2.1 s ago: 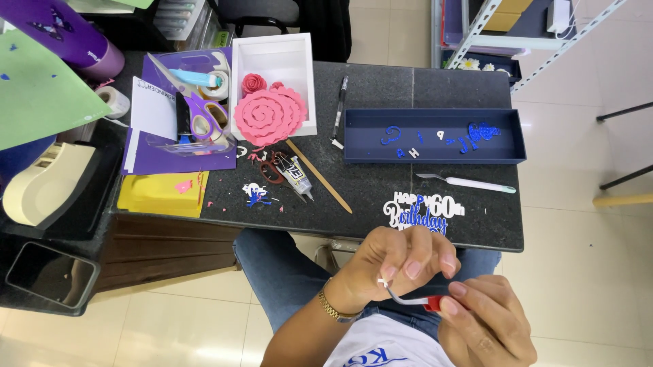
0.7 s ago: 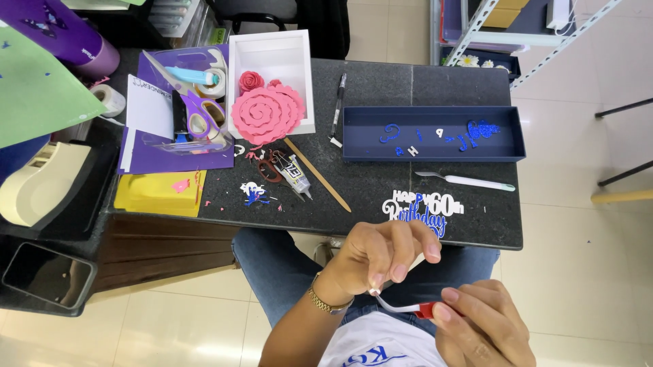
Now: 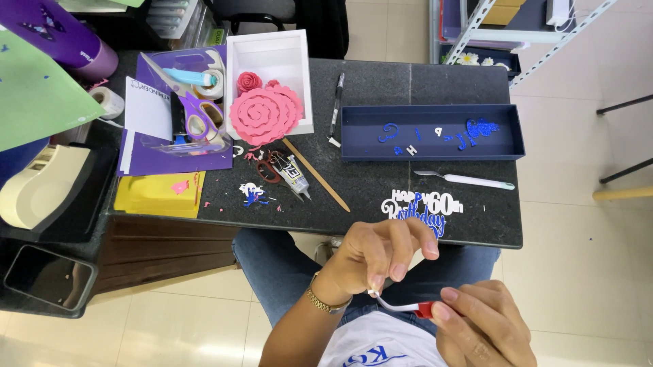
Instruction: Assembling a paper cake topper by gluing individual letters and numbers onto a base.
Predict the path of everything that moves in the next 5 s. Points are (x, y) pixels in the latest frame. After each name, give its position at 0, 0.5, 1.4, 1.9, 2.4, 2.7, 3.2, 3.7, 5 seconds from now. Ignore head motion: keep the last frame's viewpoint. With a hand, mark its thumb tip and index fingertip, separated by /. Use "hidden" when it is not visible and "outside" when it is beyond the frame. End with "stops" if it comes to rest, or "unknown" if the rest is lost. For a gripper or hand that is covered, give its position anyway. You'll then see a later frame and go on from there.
red-handled curved tweezers: (424, 309) (440, 318) (458, 317) (407, 257) (276, 256) (266, 281) (323, 304) (363, 325) (360, 325)
glue tube with binder clip: (292, 174) (292, 174) (292, 174) (292, 174) (292, 174) (287, 171) (417, 252) (466, 294) (453, 304)
tiny paper letter piece: (372, 293) (390, 302) (406, 302) (373, 230) (254, 222) (279, 234) (341, 261) (387, 283) (383, 285)
left hand: (383, 279)/(373, 289) (368, 296)/(418, 284) (406, 308)/(419, 300) (409, 268)/(424, 253) (269, 252)/(287, 248) (261, 269)/(276, 272) (322, 302)/(337, 313) (366, 330)/(373, 336) (363, 330)/(370, 335)
right hand: (437, 304)/(439, 305) (457, 307)/(459, 313) (464, 309)/(475, 317) (413, 265)/(418, 261) (306, 240)/(305, 230) (285, 181)/(301, 175) (420, 260)/(415, 236) (476, 308)/(475, 280) (459, 315)/(462, 291)

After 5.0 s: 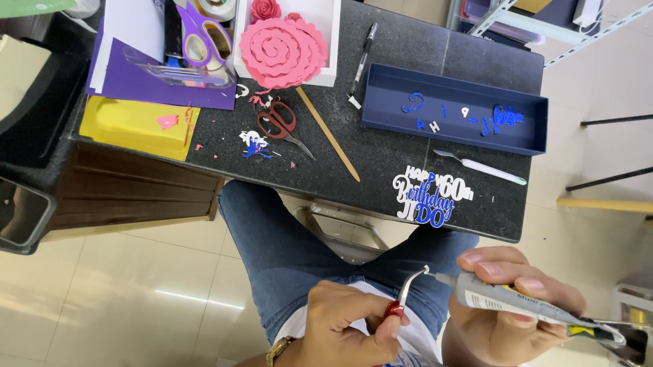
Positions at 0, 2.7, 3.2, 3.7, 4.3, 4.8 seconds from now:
red-handled curved tweezers: (395, 309) hidden (455, 255) (429, 249) (431, 254) (447, 228)
glue tube with binder clip: (515, 303) hidden (316, 125) stops
Happy 60th Birthday cake topper: (431, 197) (431, 197) (431, 197) (429, 186) (426, 188) (422, 182)
tiny paper letter piece: (425, 269) hidden (485, 225) (442, 215) (437, 221) hidden
left hand: (401, 316)/(403, 320) (491, 274)/(487, 253) (430, 218)/(435, 193) (422, 232)/(424, 203) (413, 216)/(421, 199) (426, 213)/(422, 184)
right hand: (527, 316)/(529, 290) (459, 247)/(463, 248) (472, 246)/(466, 239) (442, 236)/(436, 229) (438, 240)/(434, 236) (437, 221)/(435, 218)

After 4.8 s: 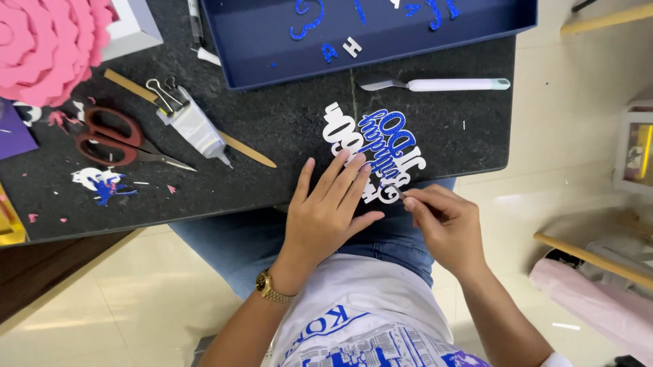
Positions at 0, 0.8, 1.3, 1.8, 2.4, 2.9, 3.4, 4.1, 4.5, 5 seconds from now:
red-handled curved tweezers: (420, 206) (414, 183) (410, 181) (411, 180) (411, 181) (412, 181) stops
left hand: (386, 205)/(372, 167) (363, 176)/(371, 170) (365, 177)/(370, 175) (370, 181)/(376, 174) stops
right hand: (406, 198)/(402, 195) (406, 180)/(400, 176) stops

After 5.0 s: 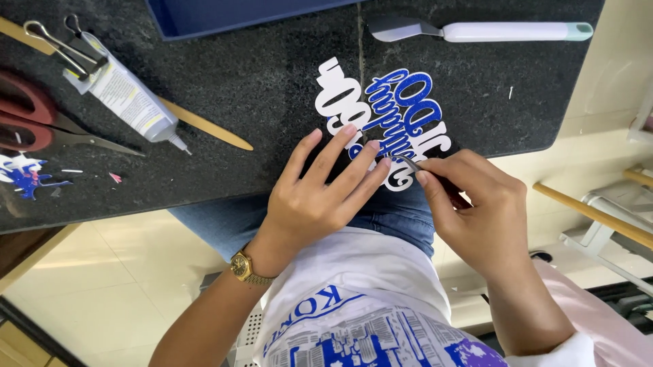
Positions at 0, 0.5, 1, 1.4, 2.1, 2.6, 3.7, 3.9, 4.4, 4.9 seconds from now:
red-handled curved tweezers: (437, 178) (433, 175) (430, 172) (429, 174) (432, 175) (434, 175) (454, 166) (457, 168) (425, 216) (404, 209)
right hand: (422, 171)/(419, 166) (420, 170)/(414, 164) (420, 167)/(415, 162) (420, 166)/(415, 160) (419, 165)/(416, 161) (419, 165)/(416, 162) (446, 166)/(443, 156) (451, 166)/(446, 157) (406, 179)/(398, 167) (394, 175)/(387, 154)

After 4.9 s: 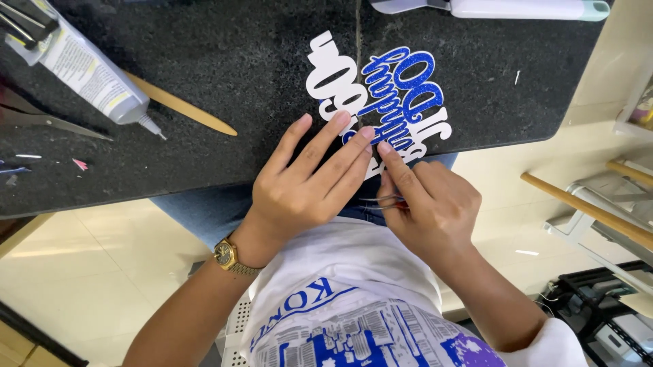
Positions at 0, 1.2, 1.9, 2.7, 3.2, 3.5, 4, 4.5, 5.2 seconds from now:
red-handled curved tweezers: (398, 204) hidden outside outside outside outside outside outside hidden
Happy 60th Birthday cake topper: (377, 103) (379, 102) outside outside outside outside outside outside outside
left hand: (363, 161)/(370, 149) (332, 235)/(331, 233) unknown
right hand: (389, 167)/(382, 145) (391, 171)/(387, 179) outside (469, 366)/(461, 349) outside outside outside outside unknown

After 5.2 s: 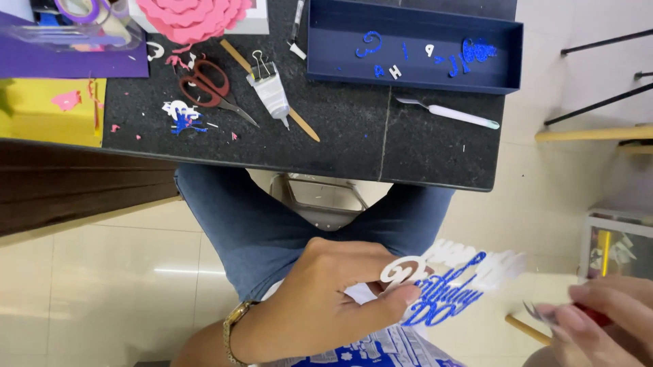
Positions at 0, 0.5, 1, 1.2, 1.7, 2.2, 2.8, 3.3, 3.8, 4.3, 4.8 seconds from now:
red-handled curved tweezers: hidden hidden (521, 357) (495, 353) (481, 352) (484, 349) (499, 347) (508, 273) (514, 231) (528, 213) (538, 209)
Happy 60th Birthday cake topper: (449, 282) (442, 320) (441, 334) (439, 339) (433, 337) (433, 336) (427, 328) (433, 276) (382, 156) (382, 148) (382, 148)
left hand: (413, 287)/(392, 297) (406, 300)/(415, 303) (417, 314)/(373, 327) (418, 318)/(379, 332) (417, 317)/(371, 331) (414, 316)/(370, 330) (405, 304)/(359, 319) (394, 285)/(394, 286) (368, 169)/(357, 133) (338, 84)/(343, 69) (344, 62)/(340, 68)

